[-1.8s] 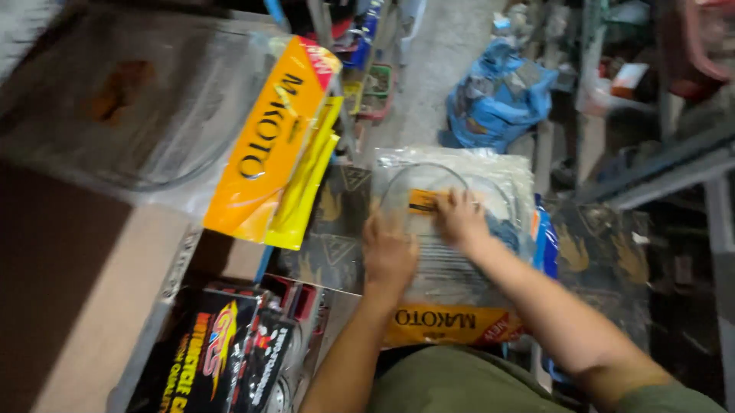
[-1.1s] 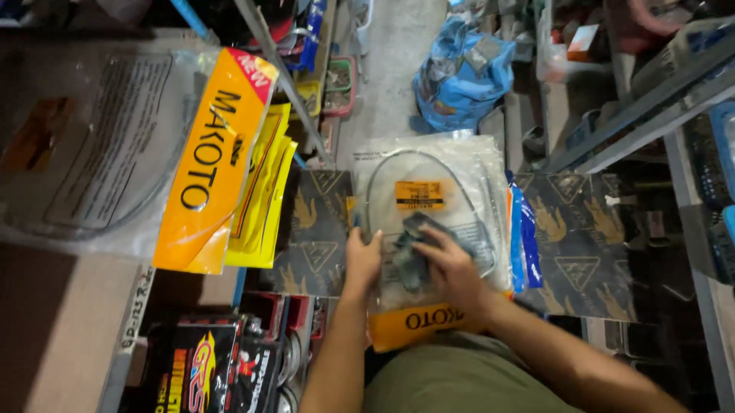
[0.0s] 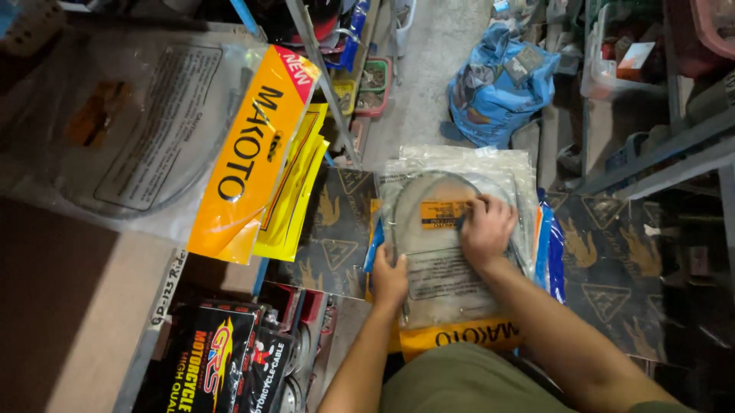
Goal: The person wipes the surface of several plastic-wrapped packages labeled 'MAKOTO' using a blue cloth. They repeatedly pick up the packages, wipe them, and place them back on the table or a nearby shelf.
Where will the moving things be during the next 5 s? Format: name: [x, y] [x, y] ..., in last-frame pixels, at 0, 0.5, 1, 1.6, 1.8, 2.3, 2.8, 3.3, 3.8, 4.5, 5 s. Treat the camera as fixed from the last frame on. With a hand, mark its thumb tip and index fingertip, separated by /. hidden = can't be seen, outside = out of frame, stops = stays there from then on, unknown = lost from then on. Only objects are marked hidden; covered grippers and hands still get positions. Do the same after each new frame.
blue cloth: [477, 213] [473, 161] [475, 164] [494, 182] [453, 244] [410, 220] [507, 164] [507, 249] [517, 263] [466, 267] [430, 209]
MAKOTO cable package with orange header: [448, 255] [455, 245] [457, 248] [456, 253] [457, 255] [451, 253] [456, 252] [453, 247] [455, 238] [456, 237] [456, 243]
left hand: [406, 257]/[389, 243] [415, 263]/[391, 231] [423, 268]/[399, 236] [422, 268]/[403, 239] [420, 262]/[401, 237] [401, 252]/[382, 228] [406, 261]/[404, 237] [403, 255]/[402, 232] [405, 239]/[400, 217] [409, 235]/[387, 227] [409, 246]/[396, 237]
right hand: [470, 205]/[468, 203] [469, 171]/[479, 150] [460, 168]/[467, 151] [476, 195]/[482, 171] [452, 249]/[449, 230] [402, 232]/[396, 210] [485, 168]/[506, 157] [486, 258]/[486, 238] [502, 282]/[507, 258] [456, 279]/[459, 259] [419, 219]/[419, 202]

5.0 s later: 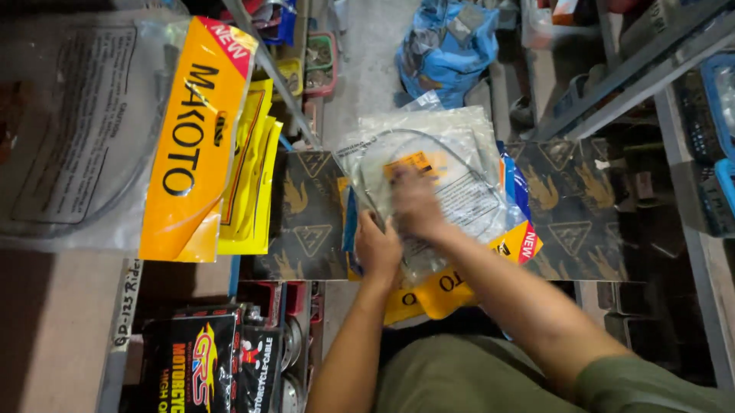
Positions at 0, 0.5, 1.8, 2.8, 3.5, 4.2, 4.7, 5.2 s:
blue cloth: [404, 184] [530, 131] [475, 129] [463, 188] [505, 122] [423, 180] [394, 171] [419, 238]
MAKOTO cable package with orange header: [434, 213] [499, 203] [442, 217] [437, 217] [480, 188] [439, 212] [439, 218] [449, 219]
left hand: [389, 223]/[375, 216] [477, 210]/[475, 172] [428, 249]/[396, 214] [383, 227]/[375, 211] [457, 192]/[465, 171] [433, 257]/[413, 226] [433, 260]/[412, 228] [427, 268]/[395, 218]
right hand: [394, 195]/[392, 178] [517, 167]/[518, 123] [458, 142]/[470, 128] [465, 204]/[465, 187] [480, 155]/[491, 118] [425, 191]/[423, 175] [398, 181]/[392, 173] [427, 254]/[414, 234]

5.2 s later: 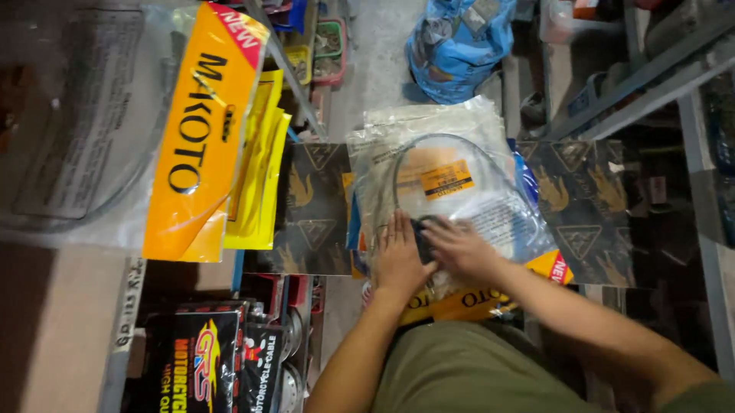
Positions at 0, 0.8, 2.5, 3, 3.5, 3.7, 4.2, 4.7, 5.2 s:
blue cloth: [428, 236] [489, 171] [387, 175] [384, 172] [400, 189] [487, 151] [449, 187] [446, 231] [438, 213]
MAKOTO cable package with orange header: [459, 218] [458, 224] [450, 220] [450, 213] [457, 221] [452, 226] [449, 222] [425, 216] [419, 216]
left hand: [435, 266]/[404, 215] [439, 276]/[409, 217] [428, 270]/[402, 228] [429, 266]/[404, 222] [429, 264]/[405, 223] [421, 244]/[392, 220] [390, 215]/[389, 218] [360, 206]/[353, 200] [371, 225]/[353, 210]
right hand: [436, 252]/[423, 232] [473, 184]/[489, 161] [400, 191]/[389, 172] [397, 194]/[387, 171] [410, 208]/[400, 187] [467, 176]/[469, 150] [467, 194]/[464, 168] [447, 208]/[455, 212] [437, 221]/[424, 202]

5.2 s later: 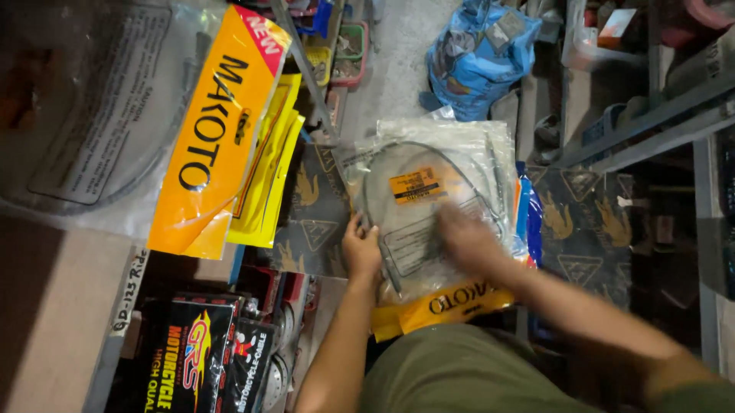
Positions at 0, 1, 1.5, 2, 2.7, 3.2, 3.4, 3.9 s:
blue cloth: [448, 227] [414, 259] [419, 247] [463, 202] [482, 264] stops
MAKOTO cable package with orange header: [427, 227] [430, 219] [429, 208] [435, 185] [248, 151] [186, 117] [155, 100] [147, 79]
left hand: [379, 231]/[362, 214] [376, 227]/[362, 213] [396, 239]/[365, 204] [383, 282]/[368, 248] [355, 332]/[250, 308] [251, 256]/[220, 233] [257, 239]/[228, 206] [245, 220]/[205, 183]
right hand: [445, 235]/[434, 215] [408, 281]/[399, 253] [414, 263]/[407, 236] [455, 216]/[468, 183] [366, 74]/[357, 68] [341, 172]/[294, 92] [293, 82]/[252, 49] [299, 84]/[250, 54]

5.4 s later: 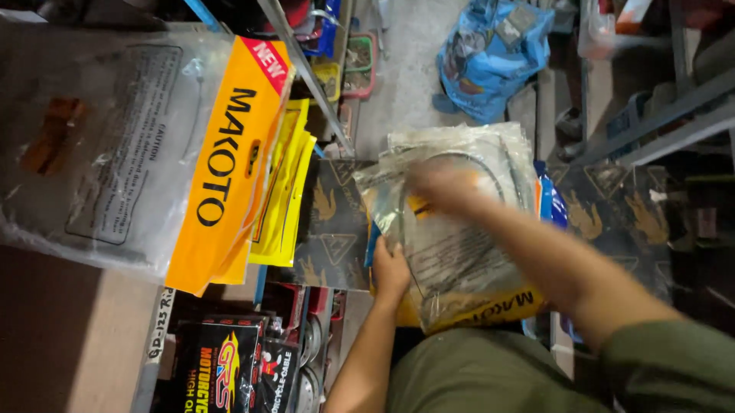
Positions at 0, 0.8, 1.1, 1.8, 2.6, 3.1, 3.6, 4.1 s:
blue cloth: [423, 179] [421, 174] [434, 180] [511, 212] [439, 230] [424, 178] [425, 184] [474, 200]
MAKOTO cable package with yellow header: [454, 239] [453, 239] [446, 244] [428, 217] [461, 242] [465, 245] [459, 246] [455, 242]
left hand: [400, 249]/[391, 239] [402, 246]/[397, 232] [396, 244]/[395, 232] [395, 227]/[383, 219] [428, 274]/[424, 258] [428, 276]/[420, 260] [424, 276]/[414, 261] [420, 276]/[409, 250]
right hand: [419, 194]/[413, 185] [420, 177]/[416, 168] [431, 198]/[424, 177] [491, 226]/[497, 204] [447, 239]/[432, 221] [432, 189]/[424, 178] [426, 200]/[414, 171] [466, 213]/[462, 195]

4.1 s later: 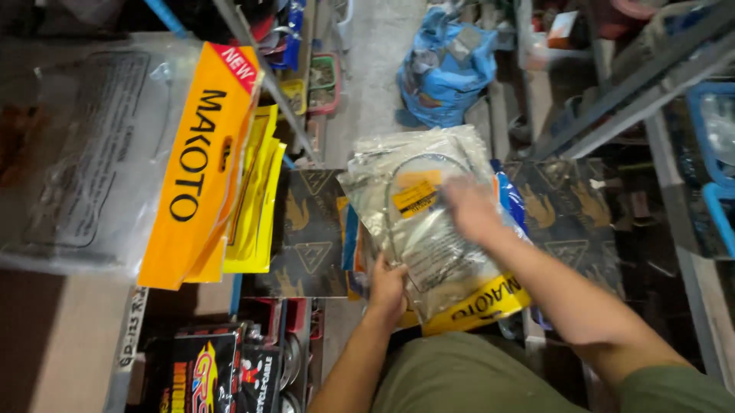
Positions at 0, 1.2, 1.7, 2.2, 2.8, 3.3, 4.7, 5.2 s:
blue cloth: [454, 193] [412, 244] [371, 203] [373, 200] [390, 219] [401, 217] [435, 156] [431, 160]
right hand: [447, 208]/[442, 191] [417, 251]/[405, 225] [378, 211]/[367, 198] [374, 207]/[368, 199] [395, 229]/[383, 213] [401, 231]/[392, 218] [421, 168]/[421, 150] [419, 178]/[417, 157]

